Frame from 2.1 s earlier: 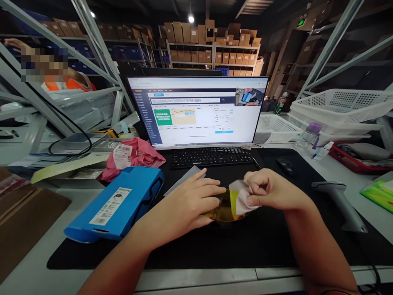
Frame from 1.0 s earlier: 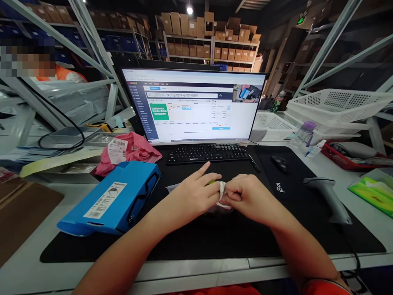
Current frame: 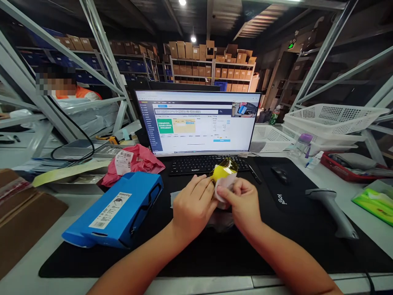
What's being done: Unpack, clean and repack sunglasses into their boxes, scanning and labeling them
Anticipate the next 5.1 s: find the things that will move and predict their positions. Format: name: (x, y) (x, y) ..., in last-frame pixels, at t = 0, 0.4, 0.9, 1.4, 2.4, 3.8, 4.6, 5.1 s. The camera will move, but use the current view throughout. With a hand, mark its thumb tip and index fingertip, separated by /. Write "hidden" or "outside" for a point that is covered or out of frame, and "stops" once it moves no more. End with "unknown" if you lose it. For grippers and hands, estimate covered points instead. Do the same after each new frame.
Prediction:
yellow sunglasses lens: (222, 173) (225, 191) (225, 189) (216, 211) (217, 173) (212, 202) (208, 205) (208, 190)
small white cleaning wipe: (225, 187) (234, 177) (241, 183) (218, 218) (218, 193) (213, 217) (215, 223) (261, 178)
left hand: (216, 192)/(217, 186) (223, 200)/(222, 193) (217, 200)/(220, 194) (215, 219)/(223, 214) (206, 191)/(211, 184) (215, 205)/(222, 195) (211, 206)/(222, 200) (188, 190)/(198, 177)
right hand: (219, 187)/(240, 199) (232, 180)/(246, 199) (243, 174)/(259, 184) (218, 215)/(238, 215) (213, 194)/(224, 204) (212, 202)/(233, 209) (218, 227)/(238, 216) (260, 168)/(270, 170)

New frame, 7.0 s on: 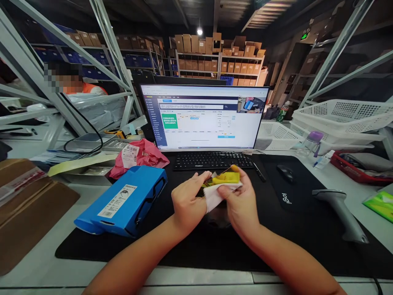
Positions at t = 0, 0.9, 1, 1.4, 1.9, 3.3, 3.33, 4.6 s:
yellow sunglasses lens: (219, 179) (218, 178) (218, 177) (215, 193) (211, 195) (224, 164) (225, 163) (248, 159)
small white cleaning wipe: (218, 193) (218, 191) (222, 190) (234, 197) (221, 209) (248, 179) stops
translucent white lens sleeve: (192, 193) (192, 193) (192, 193) (192, 193) (192, 193) (192, 193) (192, 193) (208, 179)
left hand: (214, 187)/(211, 175) (217, 186)/(211, 170) (212, 183)/(212, 169) (202, 189)/(213, 178) (208, 195)/(218, 191) (190, 174)/(192, 152) (190, 175)/(193, 159) (195, 185)/(201, 166)
right hand: (220, 185)/(233, 167) (223, 183)/(230, 166) (228, 176)/(232, 161) (230, 196)/(231, 178) (214, 203)/(214, 187) (236, 174)/(237, 148) (237, 174)/(238, 148) (265, 174)/(273, 140)

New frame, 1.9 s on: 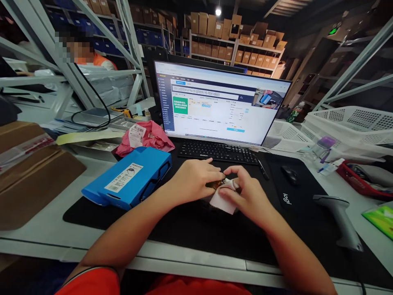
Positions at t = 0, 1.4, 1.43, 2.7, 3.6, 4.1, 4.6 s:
yellow sunglasses lens: (218, 184) (234, 156) (235, 156) (261, 154) (260, 152) (259, 158) (257, 163)
small white cleaning wipe: (225, 199) (256, 174) stops
translucent white lens sleeve: hidden (196, 181) (196, 181) (220, 168) (208, 162) (209, 174) (211, 179)
left hand: (215, 184)/(225, 182) (197, 161)/(201, 140) (196, 163)/(200, 147) (203, 172)/(211, 154) (212, 168)/(208, 163) (214, 172)/(212, 169) (215, 176)/(213, 178)
right hand: (219, 193)/(221, 177) (243, 168)/(251, 141) (244, 168)/(253, 141) (277, 171)/(292, 138) (276, 173)/(293, 140) (275, 174)/(292, 143) (274, 177)/(289, 145)

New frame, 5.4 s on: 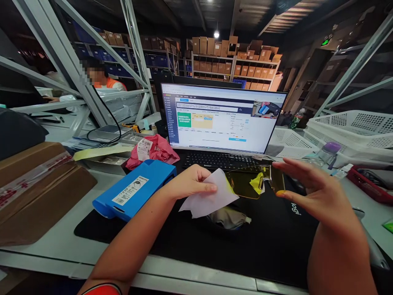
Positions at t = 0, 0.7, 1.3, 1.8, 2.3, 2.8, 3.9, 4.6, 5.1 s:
yellow sunglasses lens: (258, 180) (245, 189) (236, 192) (234, 196) (236, 206) (231, 202) (220, 193) (259, 174) (252, 170)
translucent white lens sleeve: (211, 195) (208, 198) (209, 200) (215, 203) (218, 214) (224, 206) (218, 194) (259, 175) (251, 172)
left hand: (219, 189)/(216, 192) (221, 188)/(215, 198) (222, 189)/(217, 198) (227, 195)/(223, 203) (230, 209)/(225, 213) (234, 195)/(230, 203) (222, 179)/(227, 180) (216, 248)/(226, 213) (208, 230)/(221, 214)
right hand: (279, 191)/(285, 158) (265, 196)/(262, 166) (254, 196)/(247, 173) (252, 198)/(244, 177) (251, 209)/(241, 186) (251, 213)/(237, 177) (223, 202)/(232, 167) (277, 173)/(280, 161) (271, 174)/(272, 156)

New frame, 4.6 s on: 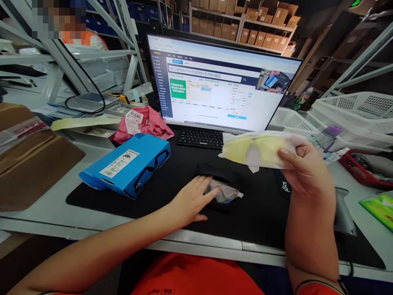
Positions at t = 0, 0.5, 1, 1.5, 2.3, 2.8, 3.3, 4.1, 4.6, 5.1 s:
yellow sunglasses lens: (258, 151) (251, 147) (212, 176) (217, 189) (213, 196) (213, 189) (214, 194) (218, 196) (221, 196) (215, 194)
translucent white lens sleeve: (259, 151) (251, 147) (212, 176) (217, 187) (213, 196) (213, 189) (214, 194) (211, 190) (221, 196) (215, 194)
left hand: (207, 218)/(219, 188) (201, 202)/(214, 190) (203, 195)/(209, 193) (200, 195)/(203, 193) (202, 204)/(211, 185) (204, 207)/(209, 184) (209, 210)/(214, 193) (209, 211)/(211, 196) (207, 214)/(211, 191) (208, 210)/(212, 185)
right hand: (279, 150)/(283, 138) (271, 151)/(276, 132) (223, 171)/(219, 167) (235, 193)/(236, 205) (209, 206)/(211, 187) (211, 189)/(212, 183) (210, 181)/(215, 193) (220, 185)/(218, 188) (226, 184)/(227, 187) (222, 199)/(218, 188)

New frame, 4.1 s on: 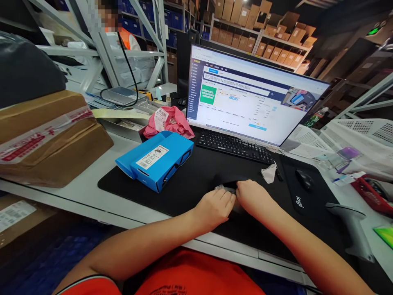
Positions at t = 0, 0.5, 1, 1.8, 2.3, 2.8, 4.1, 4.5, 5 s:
translucent white lens sleeve: (232, 193) (242, 201) (237, 197) (243, 196) (242, 197) (242, 200) hidden hidden hidden
black zippered sunglasses case: (235, 199) (235, 199) (235, 199) (238, 202) (236, 199) (233, 199) (224, 200) (221, 192) (228, 184)
left hand: (229, 214)/(233, 199) (227, 216)/(234, 194) (227, 212)/(237, 189) (233, 207)/(243, 179) (232, 204)/(243, 185) (226, 203)/(236, 184) (220, 218)/(227, 185) (218, 189)/(219, 181) (217, 208)/(221, 165)
right hand: (241, 189)/(238, 193) (247, 189)/(248, 192) (246, 204)/(240, 192) (254, 222)/(255, 197) (248, 220)/(251, 203) (272, 212)/(271, 208) (226, 188)/(231, 204) (243, 195)/(236, 208) (262, 153)/(260, 167)

